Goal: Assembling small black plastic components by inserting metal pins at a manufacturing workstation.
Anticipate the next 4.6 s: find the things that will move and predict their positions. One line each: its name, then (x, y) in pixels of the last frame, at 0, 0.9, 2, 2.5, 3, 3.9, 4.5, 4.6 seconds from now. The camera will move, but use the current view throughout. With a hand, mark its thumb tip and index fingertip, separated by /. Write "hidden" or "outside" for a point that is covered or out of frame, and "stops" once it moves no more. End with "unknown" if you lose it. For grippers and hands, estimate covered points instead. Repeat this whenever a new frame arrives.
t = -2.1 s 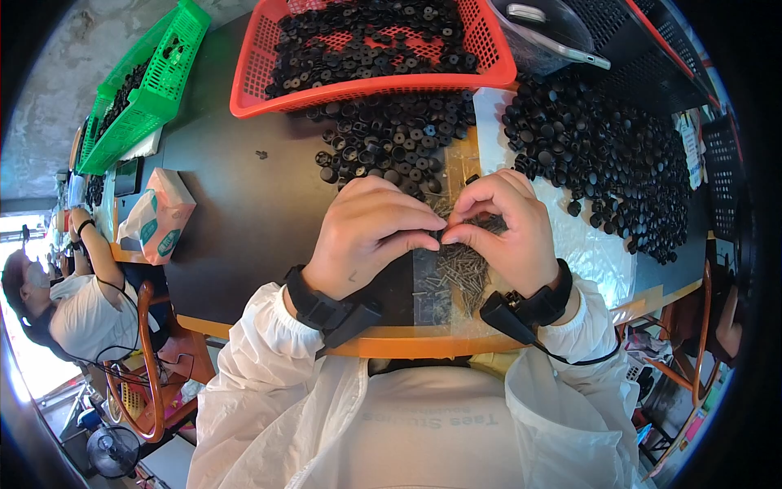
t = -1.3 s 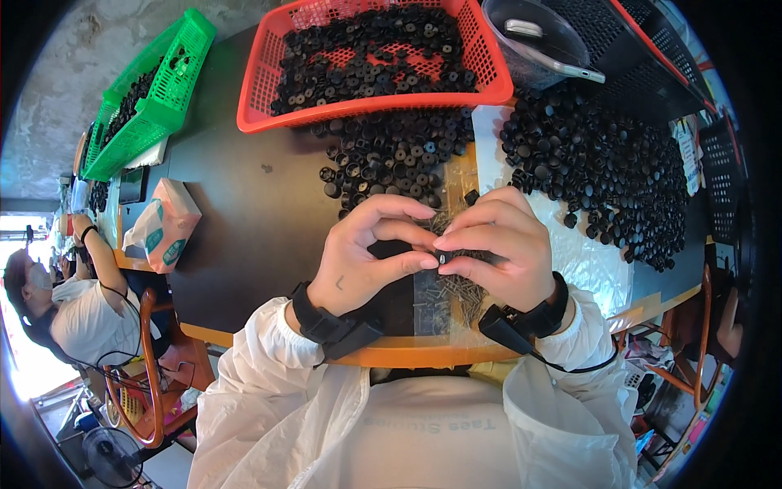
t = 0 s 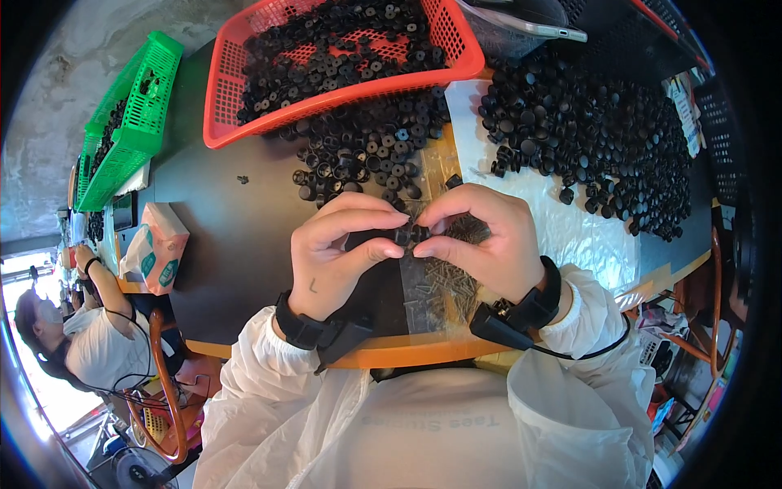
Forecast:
black plastic cap: (404, 236) (406, 243) (412, 244) (424, 270) (474, 177) hidden hidden hidden
black plastic disc with pin: (418, 235) (420, 243) (424, 245) (429, 270) (478, 177) hidden hidden hidden
assembled black plastic knob: (453, 182) (453, 182) (453, 182) (453, 182) (453, 182) (506, 166) hidden hidden
left hand: (400, 256)/(397, 218) (404, 262)/(398, 224) (411, 262)/(405, 226) (408, 272)/(420, 260) (404, 247)/(406, 218) (394, 233)/(395, 225) (384, 217)/(391, 204) (385, 218)/(391, 204)
right hand: (417, 253)/(427, 224) (417, 261)/(428, 231) (420, 264)/(430, 235) (427, 275)/(412, 252) (482, 198)/(475, 161) (500, 167)/(500, 148) (432, 201)/(434, 176) (428, 197)/(431, 175)

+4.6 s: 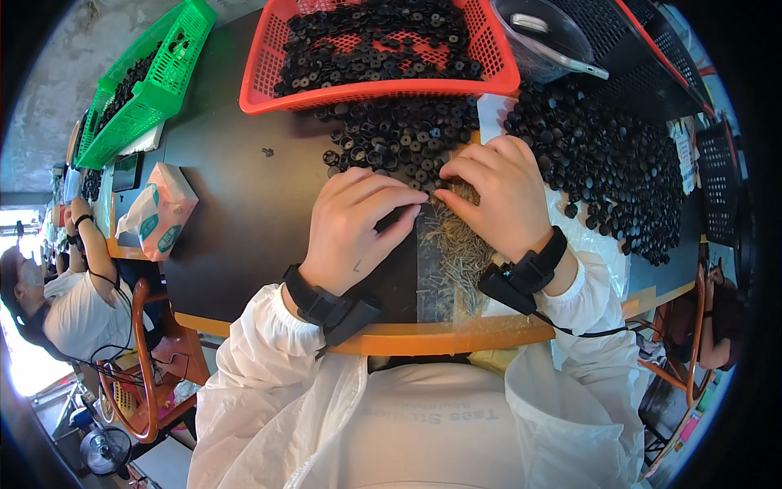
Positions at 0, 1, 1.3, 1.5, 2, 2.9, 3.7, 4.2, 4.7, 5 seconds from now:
black plastic disc: (440, 186) (447, 198) (462, 186) (457, 190) (449, 214) (441, 226) (442, 225) (439, 224) (440, 226) (441, 230)
black plastic cap: hidden hidden hidden (382, 199) (410, 204) (426, 224) stops
thin metal pin: (429, 198) (435, 201) (450, 186) (445, 189) (439, 218) hidden hidden hidden hidden hidden
left hand: (408, 209)/(418, 195) (413, 214)/(407, 172) (383, 221)/(367, 189) (374, 231)/(377, 193) (412, 223)/(411, 195) (424, 243)/(421, 204) (424, 245)/(421, 207) (420, 240)/(422, 203) (421, 241)/(423, 206) (421, 241)/(426, 211)
right hand: (448, 195)/(454, 175) (454, 217)/(449, 194) (469, 199)/(464, 174) (464, 205)/(458, 180) (454, 233)/(445, 204) (446, 239)/(447, 214) (449, 237)/(448, 212) (447, 236)/(444, 210) (447, 237)/(444, 212) (444, 244)/(449, 217)

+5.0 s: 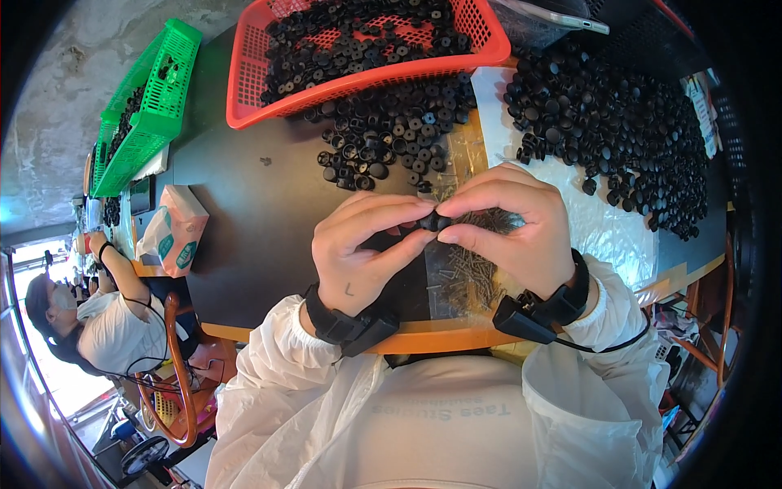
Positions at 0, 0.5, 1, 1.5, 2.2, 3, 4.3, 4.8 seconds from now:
black plastic disc: (442, 222) (440, 216) (440, 217) (441, 220) (446, 257) (444, 255) hidden hidden
black plastic cap: (429, 221) (427, 216) (427, 216) (432, 219) (438, 253) (437, 253) hidden hidden
left hand: (425, 235)/(424, 204) (425, 234)/(421, 198) (428, 234)/(424, 192) (424, 238)/(427, 197) (421, 246)/(448, 229) (422, 248)/(439, 228) (422, 242)/(418, 225) (424, 219)/(420, 211)
right hand: (447, 238)/(448, 208) (451, 229)/(448, 203) (453, 229)/(446, 203) (449, 236)/(441, 191) (451, 260)/(431, 212) (453, 253)/(426, 217) (450, 189)/(435, 164) (449, 176)/(443, 155)

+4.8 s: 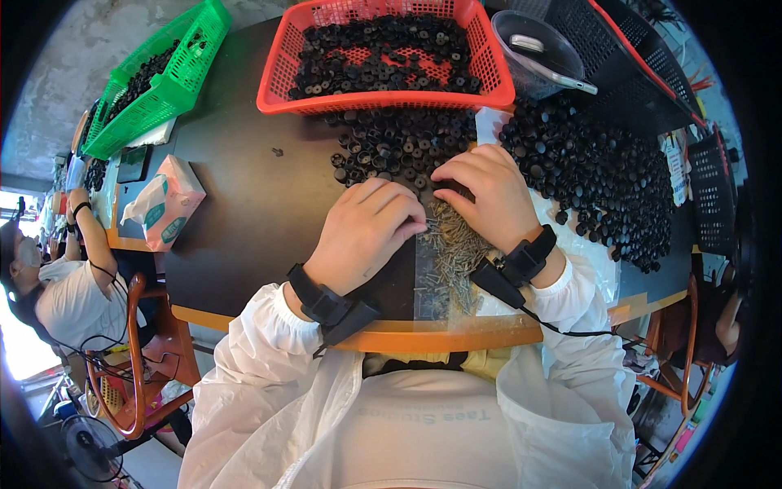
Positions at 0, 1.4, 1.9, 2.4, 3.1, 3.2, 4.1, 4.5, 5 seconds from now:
black plastic disc: (437, 186) (442, 209) (483, 183) (441, 222) (457, 201) (453, 210) (434, 237) stops
thin metal pin: hidden (432, 207) (474, 184) (463, 191) (448, 200) (444, 211) hidden hidden hidden
black plastic cap: hidden hidden (371, 204) (426, 219) hidden hidden hidden hidden hidden
black plastic cap: hidden hidden hidden hidden (393, 234) (397, 228) (422, 236) stops
left hand: (418, 229)/(417, 220) (420, 225)/(402, 183) (363, 218)/(369, 194) (414, 238)/(415, 208) (391, 253)/(398, 220) (394, 245)/(402, 214) (428, 259)/(418, 218) (424, 263)/(411, 223) (431, 263)/(415, 227)
right hand: (444, 195)/(443, 176) (445, 224)/(439, 202) (487, 191)/(479, 164) (444, 234)/(446, 211) (457, 213)/(461, 190) (452, 222)/(455, 199) (436, 249)/(436, 226) (436, 248)/(436, 225) (435, 251)/(439, 231)

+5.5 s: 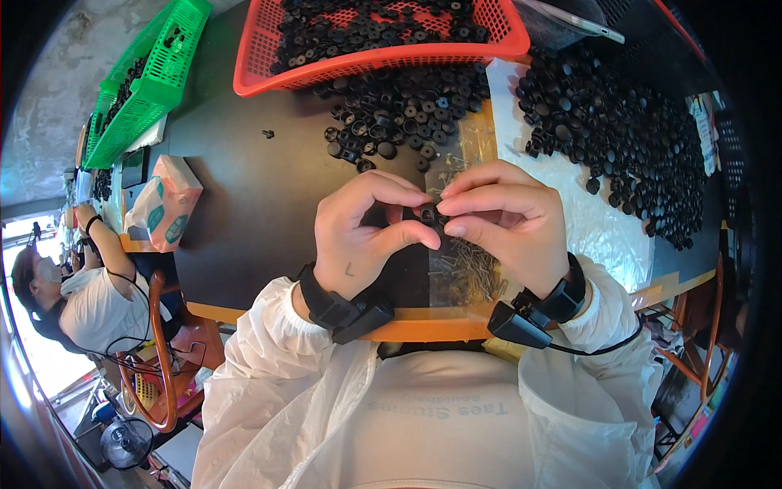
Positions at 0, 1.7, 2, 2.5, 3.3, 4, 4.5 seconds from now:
black plastic disc: (440, 215) (446, 241) (458, 246) hidden hidden hidden hidden
black plastic cap: (428, 214) (439, 238) (455, 246) hidden hidden hidden hidden
thin metal pin: hidden hidden hidden hidden hidden (441, 211) (431, 181)
left hand: (438, 237)/(415, 198) (429, 253)/(430, 228) (413, 260)/(438, 240) (435, 264)/(442, 231) (428, 242)/(438, 230) (421, 224)/(424, 215) (417, 194)/(424, 178)
right hand: (451, 230)/(445, 212) (451, 249)/(420, 212) (457, 247)/(429, 222) (574, 112)/(570, 90) (565, 96)/(564, 66) (494, 141)/(480, 104) (486, 136)/(484, 115)

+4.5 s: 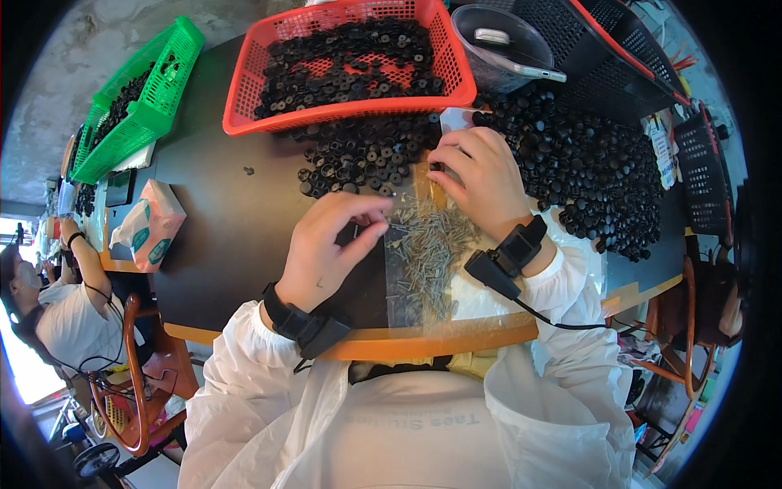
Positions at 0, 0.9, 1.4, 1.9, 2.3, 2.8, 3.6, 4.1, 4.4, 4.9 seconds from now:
black plastic disc: (436, 166) (428, 203) (428, 201) (436, 218) (450, 171) (442, 178) (427, 200) (422, 209) stops
thin metal pin: (389, 218) (419, 206) (419, 203) (430, 185) (438, 173) (430, 178) hidden hidden hidden hidden
left hand: (376, 229)/(382, 215) (398, 212)/(403, 201) (408, 216)/(412, 201) (414, 231)/(428, 210) (369, 199)/(357, 176) (363, 187)/(363, 177) (407, 223)/(403, 202) (406, 221)/(409, 189) (407, 229)/(401, 195) (407, 232)/(399, 205)
right hand: (439, 177)/(437, 159) (435, 206)/(418, 190) (435, 211)/(425, 193) (435, 226)/(428, 205) (452, 185)/(453, 164) (444, 189)/(441, 168) (428, 214)/(426, 191) (424, 223)/(424, 199) stops

